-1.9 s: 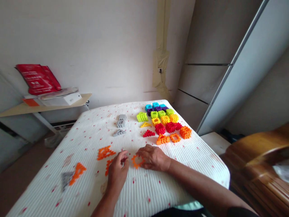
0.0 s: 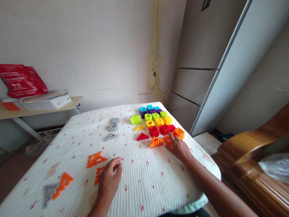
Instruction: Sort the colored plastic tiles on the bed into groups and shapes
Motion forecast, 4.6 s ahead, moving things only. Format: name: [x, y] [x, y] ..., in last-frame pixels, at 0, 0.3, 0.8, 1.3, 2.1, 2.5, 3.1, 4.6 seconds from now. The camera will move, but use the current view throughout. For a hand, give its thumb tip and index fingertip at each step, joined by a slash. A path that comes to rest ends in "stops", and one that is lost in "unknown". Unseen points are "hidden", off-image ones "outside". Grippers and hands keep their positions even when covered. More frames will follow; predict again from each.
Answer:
orange triangle tile: [94, 158] [94, 158] [94, 158] [94, 158] [91, 158] [96, 153] [142, 153] [156, 142]
left hand: [120, 165]/[121, 160] [120, 165]/[121, 161] [118, 167]/[122, 162] [84, 169]/[89, 164] [86, 165]/[89, 154] [94, 160]/[88, 153] [139, 158]/[134, 145] [134, 156]/[133, 151]
right hand: [167, 144]/[169, 134] [168, 143]/[169, 133] [166, 142]/[168, 134] [171, 152]/[172, 145] [164, 160]/[164, 160] [163, 159]/[165, 161] [151, 156]/[147, 152] [161, 140]/[159, 141]

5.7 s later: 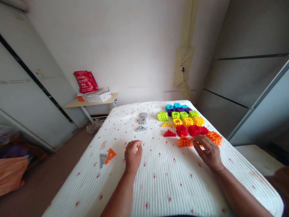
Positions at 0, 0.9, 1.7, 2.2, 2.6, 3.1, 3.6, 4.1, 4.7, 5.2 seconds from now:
orange triangle tile: hidden [132, 143] [162, 146] [165, 148] [185, 134] [184, 140] [184, 141] [184, 142] [184, 142] hidden
orange triangle tile: [135, 154] [135, 154] [135, 154] [135, 154] [135, 154] [135, 154] [135, 154] [135, 154] [137, 153] [147, 149]
left hand: [140, 146]/[143, 144] [131, 141]/[130, 138] [158, 148]/[163, 147] [161, 149]/[165, 150] [157, 148]/[158, 148] [157, 147]/[158, 148] [156, 147]/[157, 148] [150, 149]/[151, 149] [133, 158]/[134, 155] [143, 154]/[144, 147]
right hand: [195, 143]/[193, 142] [193, 146]/[190, 144] [167, 153]/[166, 148] [168, 152]/[166, 149] [189, 138]/[187, 135] [187, 139]/[186, 137] [187, 140]/[186, 139] [191, 139]/[190, 137] [192, 140]/[191, 139] [173, 155]/[170, 154]

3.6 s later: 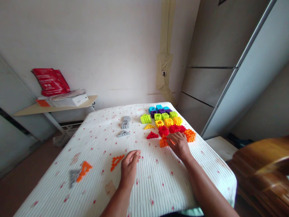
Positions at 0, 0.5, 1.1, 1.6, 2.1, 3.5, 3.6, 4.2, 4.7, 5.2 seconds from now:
orange triangle tile: [116, 161] [116, 161] [117, 161] [129, 155] [129, 157] [164, 139] stops
left hand: [138, 152]/[140, 152] [132, 155]/[133, 154] [113, 168]/[114, 164] [124, 161]/[126, 153] [120, 159]/[126, 153] [158, 142]/[160, 142] stops
right hand: [167, 140]/[166, 139] [171, 138]/[170, 136] [172, 140]/[170, 138] [155, 156]/[151, 156] [155, 157]/[151, 157] [189, 130]/[187, 131] stops

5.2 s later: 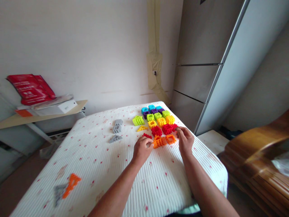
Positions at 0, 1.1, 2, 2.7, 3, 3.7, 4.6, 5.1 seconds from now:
orange triangle tile: [72, 184] [72, 184] [78, 180] [130, 156] stops
gray triangle tile: [59, 193] [59, 193] [70, 188] [122, 160] [115, 155] [114, 155] [114, 138] [115, 138]
left hand: [150, 144]/[153, 144] [151, 142]/[153, 143] [77, 188]/[78, 179] [120, 164]/[124, 157] [114, 153]/[115, 152] [107, 162]/[108, 163] [107, 141]/[110, 142] [108, 142]/[110, 143]

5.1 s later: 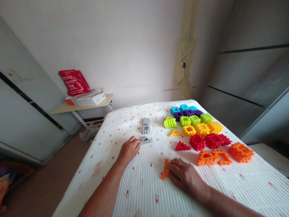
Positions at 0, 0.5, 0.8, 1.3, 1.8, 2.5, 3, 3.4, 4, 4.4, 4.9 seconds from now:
orange triangle tile: [166, 169] [166, 169] [166, 169] [166, 170] [166, 171] [166, 168] [195, 160] [207, 157] [207, 158] stops
left hand: [139, 144]/[141, 145] [138, 144]/[141, 144] [139, 144]/[141, 143] [139, 146]/[141, 146] [156, 169]/[161, 166] [158, 170]/[158, 172] [187, 168]/[189, 170] [198, 159]/[202, 161] [200, 158]/[201, 161] [198, 156]/[200, 160] [192, 154]/[191, 155]
right hand: [171, 172]/[170, 175] [171, 172]/[171, 176] [171, 172]/[171, 176] [172, 172]/[170, 172] [174, 172]/[169, 170] [181, 180]/[175, 178] [219, 204]/[215, 205] [220, 204]/[217, 206] stops

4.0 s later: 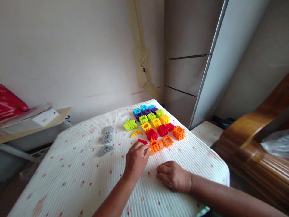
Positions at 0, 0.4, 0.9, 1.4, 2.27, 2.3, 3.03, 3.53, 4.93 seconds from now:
orange square frame tile: [168, 141] [168, 141] [168, 141] [168, 141] hidden hidden [161, 162] hidden hidden
gray triangle tile: [106, 150] [106, 150] [106, 150] [106, 150] [117, 146] [119, 145] hidden hidden hidden
pile of multicolored plastic tiles: [154, 124] [154, 124] [154, 124] [154, 124] [145, 130] [144, 131] [135, 143] [132, 146] [139, 147]
left hand: [147, 148]/[149, 151] [146, 148]/[148, 151] [138, 148]/[139, 149] [69, 179]/[70, 179] [118, 128]/[117, 124] [121, 128]/[119, 124] [117, 127]/[117, 124] [108, 121]/[110, 115] [133, 121]/[133, 114]
right hand: [160, 178]/[161, 182] [159, 179]/[161, 182] [160, 179]/[161, 182] [173, 163]/[166, 161] unknown

